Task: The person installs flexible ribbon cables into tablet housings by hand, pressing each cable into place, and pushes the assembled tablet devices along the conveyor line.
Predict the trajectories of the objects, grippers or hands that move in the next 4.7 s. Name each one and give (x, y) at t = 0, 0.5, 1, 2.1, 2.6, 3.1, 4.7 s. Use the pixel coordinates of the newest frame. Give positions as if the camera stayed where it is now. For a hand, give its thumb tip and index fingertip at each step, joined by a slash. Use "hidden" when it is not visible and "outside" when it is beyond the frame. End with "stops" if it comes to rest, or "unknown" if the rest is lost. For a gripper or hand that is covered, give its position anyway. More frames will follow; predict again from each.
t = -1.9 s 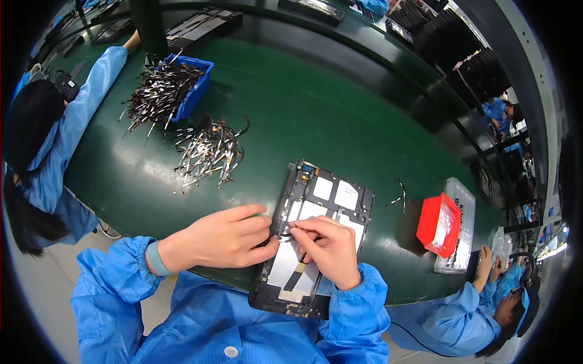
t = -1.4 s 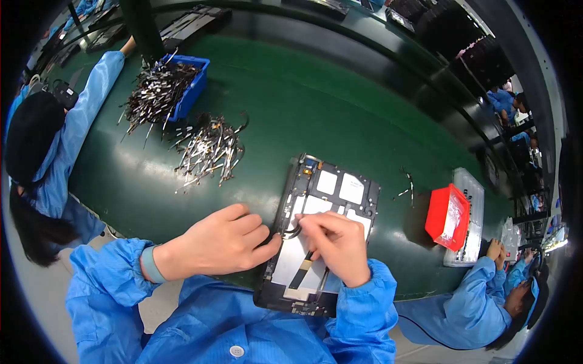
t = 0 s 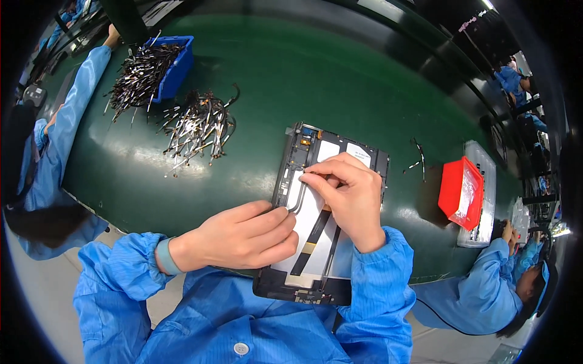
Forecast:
open black tablet housing: (323, 215) (323, 215) (323, 215) (322, 217) (341, 175) (347, 41) (200, 11)
thin black ribbon cable: (300, 202) (301, 197) (302, 197) (300, 201) (318, 142) hidden hidden
loose pile of ribbon cables: (198, 127) (198, 127) (198, 127) (198, 127) (198, 127) (198, 127) (195, 140)
left hand: (283, 235)/(284, 233) (286, 238)/(286, 232) (282, 240)/(286, 231) (261, 224)/(271, 218) (268, 191)/(277, 143) (292, 150)/(299, 138) (180, 150)/(183, 130)
right hand: (306, 178)/(310, 170) (306, 178)/(308, 169) (314, 213)/(310, 192) (359, 271)/(375, 246) (391, 229)/(416, 197) (378, 56)/(392, 52) (213, 143)/(202, 130)

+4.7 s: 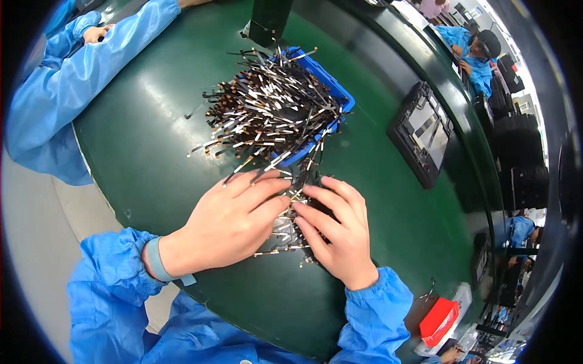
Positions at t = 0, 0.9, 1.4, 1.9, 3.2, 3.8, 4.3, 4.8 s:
thin black ribbon cable: hidden hidden hidden (368, 220) (392, 277) stops
loose pile of ribbon cables: (293, 218) (306, 220) (310, 229) (326, 240) (324, 227) (319, 239) (328, 240) (343, 244)
left hand: (268, 215)/(287, 201) (289, 234)/(301, 217) (316, 242)/(319, 233) (311, 247)/(332, 231) (316, 216)/(310, 210) (314, 226)/(310, 220) (313, 231)/(311, 225) (314, 230)/(323, 225)
right hand: (305, 225)/(303, 208) (309, 233)/(311, 222) (333, 230)/(334, 209) (360, 234)/(365, 213) (323, 245)/(325, 235) (339, 246)/(336, 241) (387, 255)/(380, 250) (370, 232)/(371, 219)

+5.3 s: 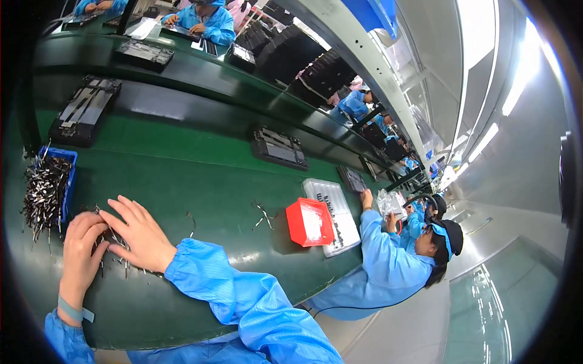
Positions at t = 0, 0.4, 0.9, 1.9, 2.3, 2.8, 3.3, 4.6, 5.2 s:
loose pile of ribbon cables: (114, 241) (114, 241) (114, 241) (90, 226) (85, 236) stops
left hand: (102, 246)/(102, 232) (104, 234)/(97, 201) (104, 234)/(95, 201) (117, 250)/(110, 231) (183, 249)/(178, 238) (178, 232)/(176, 231) (189, 238)/(199, 228) (188, 236)/(193, 233) (191, 238)/(196, 235)
right hand: (115, 244)/(106, 208) (125, 228)/(116, 202) (132, 219)/(126, 195) (189, 217)/(183, 206) (197, 211)/(193, 204) (200, 230)/(196, 221) (200, 231)/(193, 221) (325, 214)/(325, 209) (265, 151)/(270, 145)

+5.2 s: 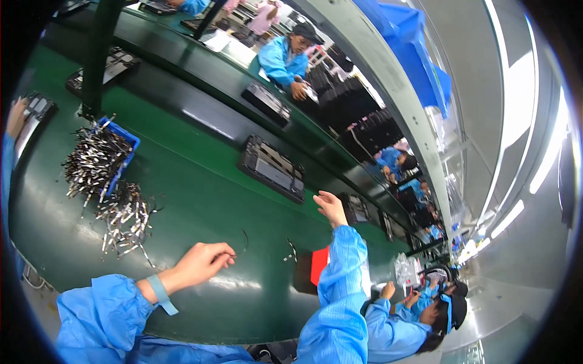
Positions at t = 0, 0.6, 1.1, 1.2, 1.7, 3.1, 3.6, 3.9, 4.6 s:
open black tablet housing: (273, 168) (274, 163) (271, 160) (267, 157) (247, 191) (222, 289) stops
thin black ribbon cable: (244, 244) (257, 244) hidden hidden hidden (206, 286) (201, 288) (202, 290) (203, 294)
left hand: (230, 257)/(236, 256) (234, 253)/(238, 252) (241, 146)/(244, 147) (242, 146)/(245, 147) (265, 219)/(268, 219) (178, 320)/(176, 310) (177, 312)/(183, 301) (176, 311)/(186, 304) (179, 313)/(185, 308)
right hand: (318, 200)/(323, 195) (283, 181)/(307, 182) (271, 176)/(299, 175) (269, 174)/(296, 174) (267, 196)/(282, 168) (201, 293)/(197, 278) (201, 299)/(195, 272) (201, 301)/(195, 270) (204, 289)/(200, 268)

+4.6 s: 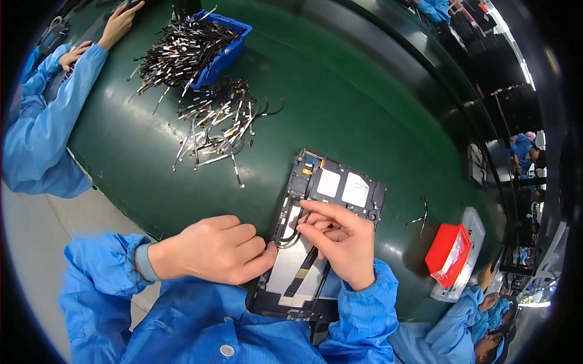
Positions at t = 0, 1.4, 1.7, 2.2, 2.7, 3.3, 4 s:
open black tablet housing: (321, 235) (321, 235) (321, 235) (321, 235) (321, 235) (321, 235) (349, 150)
thin black ribbon cable: (294, 236) (303, 221) (302, 222) (301, 222) (297, 236) (295, 236) (331, 125)
left hand: (252, 253)/(262, 249) (284, 279)/(274, 265) (283, 281)/(276, 266) (282, 280)/(273, 265) (241, 287)/(246, 254) (260, 262)/(268, 247) (262, 116)/(262, 114)
right hand: (299, 230)/(303, 201) (312, 209)/(317, 201) (312, 207)/(316, 201) (314, 205)/(318, 197) (317, 222)/(311, 206) (312, 236)/(308, 219) (327, 222)/(356, 178)

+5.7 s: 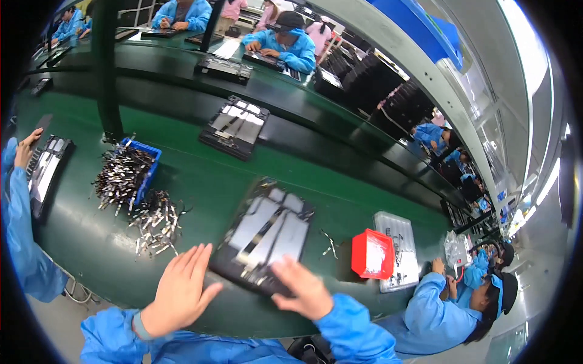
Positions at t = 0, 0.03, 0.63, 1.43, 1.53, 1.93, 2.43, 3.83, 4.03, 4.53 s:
open black tablet housing: (265, 237) (264, 244) (261, 271) stops
thin black ribbon cable: (329, 245) (329, 245) (329, 239) (333, 261) (332, 265) (311, 247) (308, 261) (255, 291) (246, 281) (260, 284)
left hand: (219, 279)/(211, 244) (223, 292)/(212, 254) (211, 318)/(207, 292) (294, 263)/(301, 256) (305, 267)/(312, 263) (296, 263)/(297, 265) (296, 269)/(305, 259) (226, 291)/(229, 290) (233, 298)/(237, 298) (253, 308)/(258, 305)
right hand: (284, 287)/(283, 255) (277, 300)/(275, 272) (321, 239)/(326, 232) (340, 252)/(334, 251) (336, 256)/(331, 255) (310, 256)/(313, 245) (308, 259)/(308, 249) (392, 254)/(393, 246) (389, 252)/(391, 244) (303, 258)/(313, 230)

